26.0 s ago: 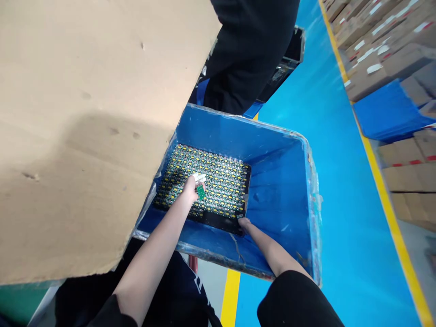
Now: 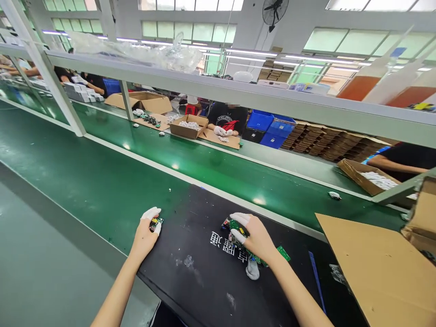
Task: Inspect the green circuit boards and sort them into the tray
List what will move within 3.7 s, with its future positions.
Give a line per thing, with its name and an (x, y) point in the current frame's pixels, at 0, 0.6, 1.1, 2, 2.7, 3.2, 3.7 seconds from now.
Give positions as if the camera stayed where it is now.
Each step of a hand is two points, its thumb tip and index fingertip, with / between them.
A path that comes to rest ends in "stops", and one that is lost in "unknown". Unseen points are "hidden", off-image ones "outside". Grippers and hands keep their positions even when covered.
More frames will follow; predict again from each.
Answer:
black work mat with white lettering: (221, 272) (234, 294) (230, 282) (234, 301) (240, 302) (240, 290) (247, 291)
green circuit board: (236, 227) (235, 262) stops
left hand: (157, 222)/(160, 210) (161, 255)/(158, 240) (166, 261)/(167, 243) (162, 257)/(161, 242) (169, 259)/(169, 239) (160, 276)/(166, 248) (163, 272)/(166, 248)
right hand: (234, 227)/(228, 216) (309, 291)/(309, 267) outside outside outside unknown

